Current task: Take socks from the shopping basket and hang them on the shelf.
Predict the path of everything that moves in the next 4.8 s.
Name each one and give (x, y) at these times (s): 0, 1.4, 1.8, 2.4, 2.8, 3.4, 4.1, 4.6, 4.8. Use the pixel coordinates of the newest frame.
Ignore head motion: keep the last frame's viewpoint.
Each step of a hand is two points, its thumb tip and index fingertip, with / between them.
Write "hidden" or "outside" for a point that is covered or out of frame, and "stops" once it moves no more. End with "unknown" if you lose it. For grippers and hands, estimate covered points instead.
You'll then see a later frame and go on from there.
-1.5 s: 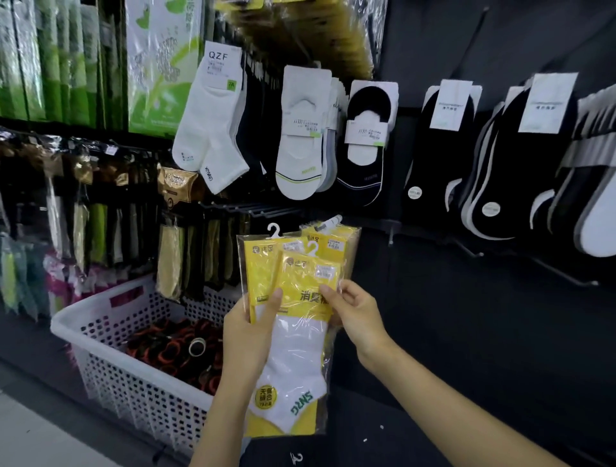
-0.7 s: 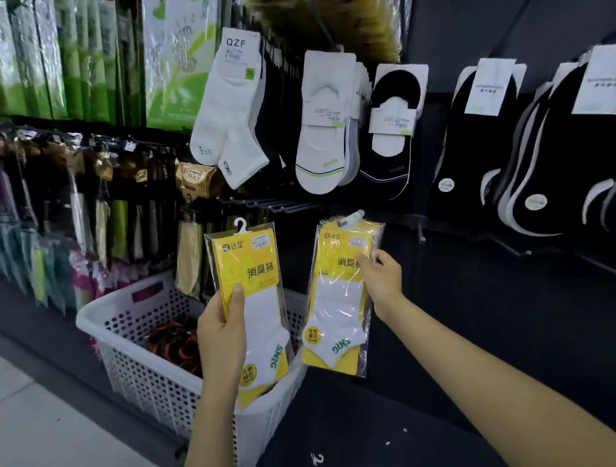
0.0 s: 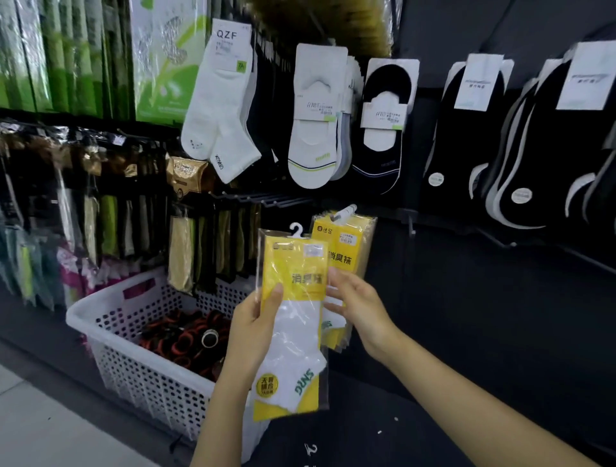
white sock pack with green logo: (292, 324) (324, 289) (324, 289) (324, 289) (324, 289) (324, 289) (324, 289) hidden hidden
black sock pack with orange logo: hidden hidden hidden outside outside outside (362, 362) (336, 297) (333, 285)
black sock pack with yellow lettering: hidden hidden hidden hidden hidden hidden (307, 364) (244, 315) (245, 313)
left hand: (282, 285)/(290, 299) (339, 386)/(328, 367) outside outside outside outside (316, 315)/(299, 344) (229, 277)/(227, 307) (224, 275)/(230, 299)
right hand: (328, 271)/(319, 275) (400, 417)/(394, 416) outside outside outside outside (373, 315)/(369, 306) (350, 258)/(344, 257) (348, 253)/(346, 253)

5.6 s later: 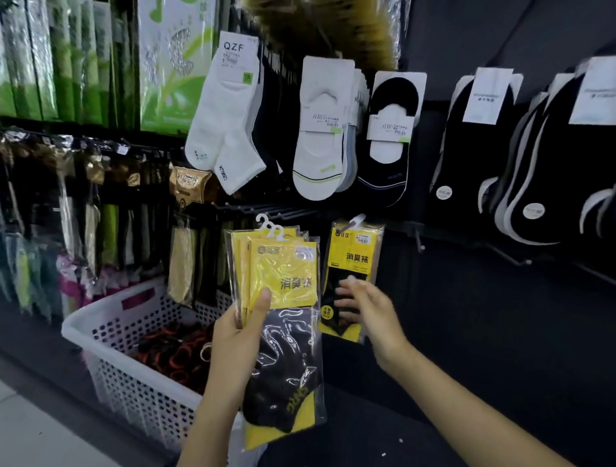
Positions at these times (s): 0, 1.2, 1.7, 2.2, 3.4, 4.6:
black sock pack with yellow lettering: (282, 339) (339, 292) (345, 278) (345, 278) hidden hidden
black sock pack with white lettering: hidden (245, 337) (276, 347) (336, 355) (343, 285) hidden
black sock pack with small yellow emblem: hidden hidden (238, 295) (283, 317) (266, 326) (338, 300)
left hand: (269, 293)/(264, 328) (219, 287)/(206, 328) (259, 292)/(238, 333) (272, 290)/(255, 331) (251, 293)/(253, 335) (305, 326)/(314, 319)
right hand: (347, 279)/(338, 284) (353, 264)/(355, 275) (341, 282)/(330, 293) (364, 287)/(353, 287) (366, 277)/(365, 281) (358, 259)/(360, 272)

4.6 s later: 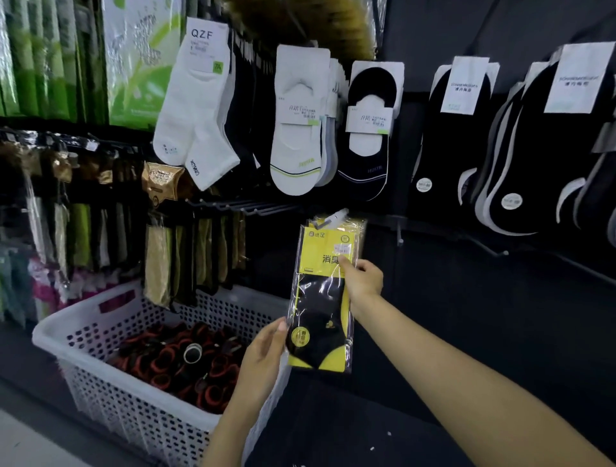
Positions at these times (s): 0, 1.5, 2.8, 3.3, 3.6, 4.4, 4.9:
black sock pack with small yellow emblem: (322, 297) (312, 277) (312, 277) (312, 277) hidden hidden hidden
black sock pack with yellow lettering: hidden hidden outside (373, 345) (342, 313) (323, 285) (331, 248)
grey sock pack: hidden outside outside (244, 350) (225, 328) (235, 341) (300, 365)
left hand: (284, 324)/(294, 317) outside outside (238, 314)/(229, 311) (216, 294)/(207, 295) (215, 298)/(225, 298) (272, 301)/(276, 315)
right hand: (340, 254)/(342, 267) outside outside (401, 339)/(393, 344) (370, 306)/(363, 310) (347, 292)/(347, 289) (319, 301)/(321, 307)

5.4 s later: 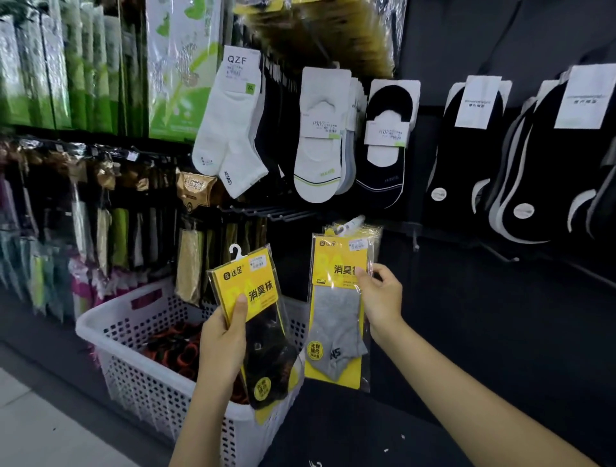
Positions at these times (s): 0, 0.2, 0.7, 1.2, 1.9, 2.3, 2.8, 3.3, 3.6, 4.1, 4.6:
grey sock pack: (338, 310) (335, 303) (338, 289) hidden hidden hidden hidden hidden hidden hidden hidden
black sock pack with red-orange logo: (259, 330) (258, 328) (282, 335) (334, 325) (336, 307) (331, 293) (331, 293) (331, 293) (331, 293) (331, 293) hidden
grey sock pack with dark lettering: hidden hidden hidden hidden hidden hidden outside outside outside outside (361, 371)
left hand: (242, 292)/(257, 296) (243, 293)/(256, 293) (266, 294)/(281, 297) (308, 307)/(310, 294) (315, 327)/(310, 311) (330, 389)/(322, 371) outside outside outside (405, 447)/(407, 435) (329, 315)/(321, 305)
right hand: (358, 267)/(356, 269) (355, 267)/(353, 272) (340, 286)/(333, 291) (357, 291)/(359, 291) (357, 277)/(361, 283) (403, 378)/(398, 372) outside outside outside outside/(439, 465) (373, 322)/(371, 317)

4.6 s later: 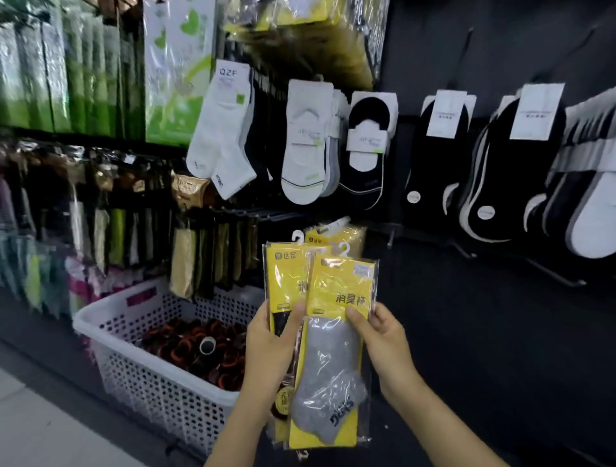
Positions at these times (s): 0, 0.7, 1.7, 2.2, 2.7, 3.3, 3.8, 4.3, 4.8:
grey sock pack with dark lettering: (332, 350) (320, 296) (332, 239) hidden hidden hidden hidden hidden hidden
white sock pack with orange logo: hidden hidden (319, 322) (318, 301) (322, 287) hidden hidden hidden hidden
black sock pack with orange logo: (284, 323) (225, 330) (268, 329) (249, 326) (276, 327) (324, 304) (310, 308) (320, 294) (317, 299)
left hand: (306, 303)/(300, 295) (216, 294)/(216, 285) (259, 294)/(262, 280) (238, 290)/(238, 281) (270, 293)/(269, 282) (299, 303)/(298, 282) (284, 309)/(283, 288) (296, 350)/(288, 334) outside
right hand: (347, 310)/(346, 307) (336, 266)/(332, 271) (330, 285)/(320, 286) (335, 268)/(329, 277) (315, 291)/(308, 297) (342, 278)/(336, 274) (330, 281)/(327, 279) (351, 331)/(349, 333) outside

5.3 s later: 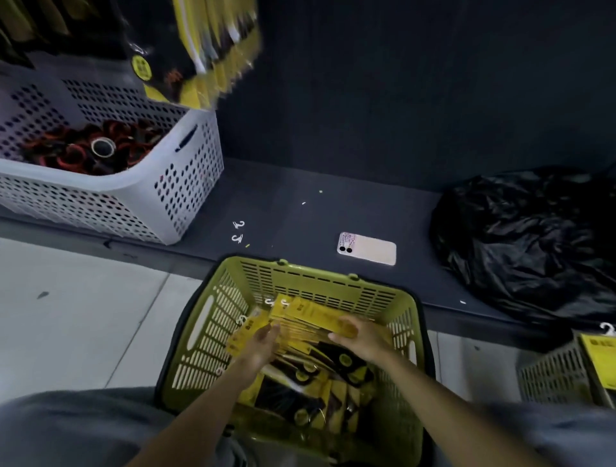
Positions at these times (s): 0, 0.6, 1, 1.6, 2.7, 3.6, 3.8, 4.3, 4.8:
black sock pack with orange logo: hidden hidden (300, 299) (314, 286) (235, 13) outside stops
plain black sock pack: hidden hidden hidden hidden outside (154, 58) (219, 75) (207, 75) (143, 101)
black sock pack with price sticker: hidden hidden hidden hidden outside outside (115, 44) (81, 17) outside
left hand: (279, 323)/(280, 328) (288, 301)/(285, 307) (309, 288)/(303, 266) (308, 276)/(309, 249) outside outside outside outside outside
right hand: (327, 334)/(336, 319) (320, 309)/(327, 302) (325, 267)/(318, 260) (331, 263)/(343, 244) outside outside outside outside outside

